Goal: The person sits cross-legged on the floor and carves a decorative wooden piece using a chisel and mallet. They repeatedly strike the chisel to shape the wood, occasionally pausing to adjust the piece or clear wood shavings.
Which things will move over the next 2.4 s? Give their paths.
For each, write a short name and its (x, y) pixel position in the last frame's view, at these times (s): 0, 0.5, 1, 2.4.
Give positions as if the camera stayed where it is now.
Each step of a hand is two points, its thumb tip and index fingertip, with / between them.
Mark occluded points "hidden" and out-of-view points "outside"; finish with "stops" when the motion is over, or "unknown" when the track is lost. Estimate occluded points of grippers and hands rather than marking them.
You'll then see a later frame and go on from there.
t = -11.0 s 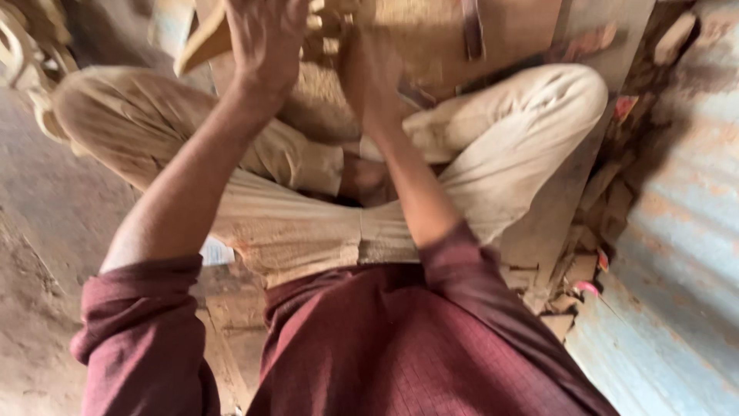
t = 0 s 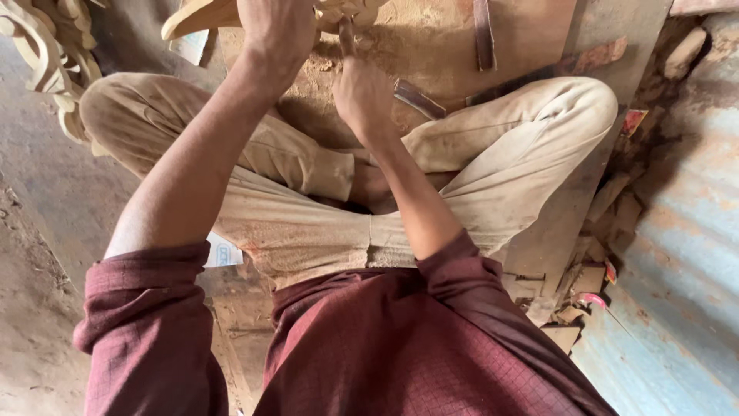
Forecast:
thin dark woodworking hand tool: (346, 37) (357, 22) (365, 11) (364, 20)
right hand: (342, 54)/(346, 17) (339, 44)/(350, 25) (347, 30)/outside (355, 32)/outside

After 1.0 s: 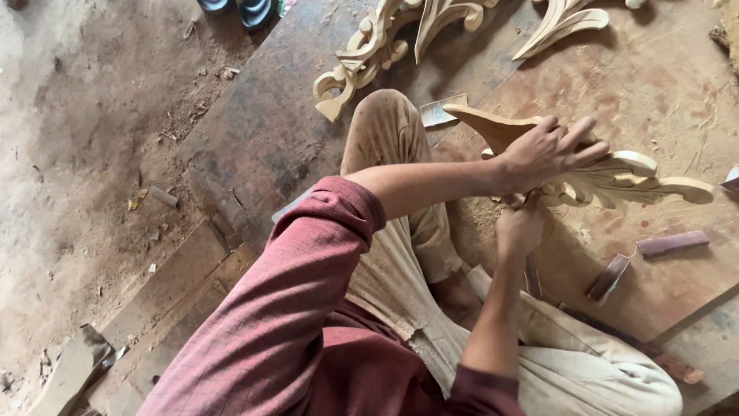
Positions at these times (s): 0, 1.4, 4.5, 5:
thin dark woodworking hand tool: (531, 200) (526, 203) (517, 203) (511, 209)
right hand: (511, 198)/(533, 191) (515, 204)/(539, 192) (503, 212)/(530, 193) (503, 208)/(521, 196)

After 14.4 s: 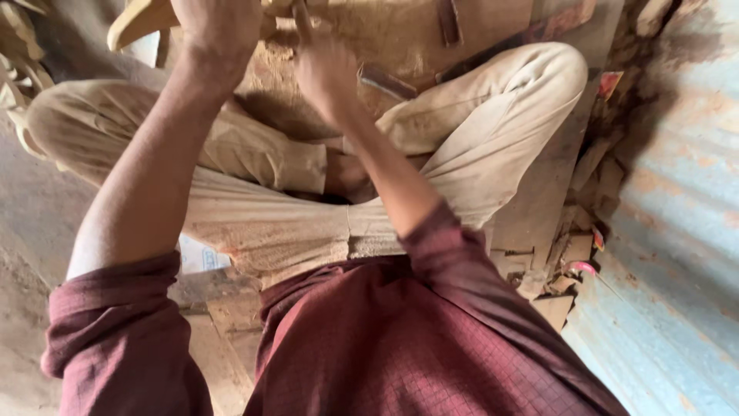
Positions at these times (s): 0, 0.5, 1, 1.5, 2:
thin dark woodworking hand tool: (303, 23) (300, 16) (304, 28) (302, 13) (322, 17)

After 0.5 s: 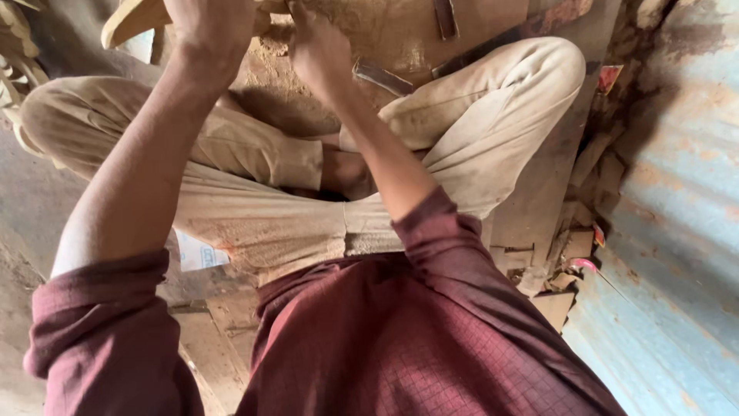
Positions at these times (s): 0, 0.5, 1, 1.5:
thin dark woodworking hand tool: (294, 9) (298, 21) (296, 7) (316, 11)

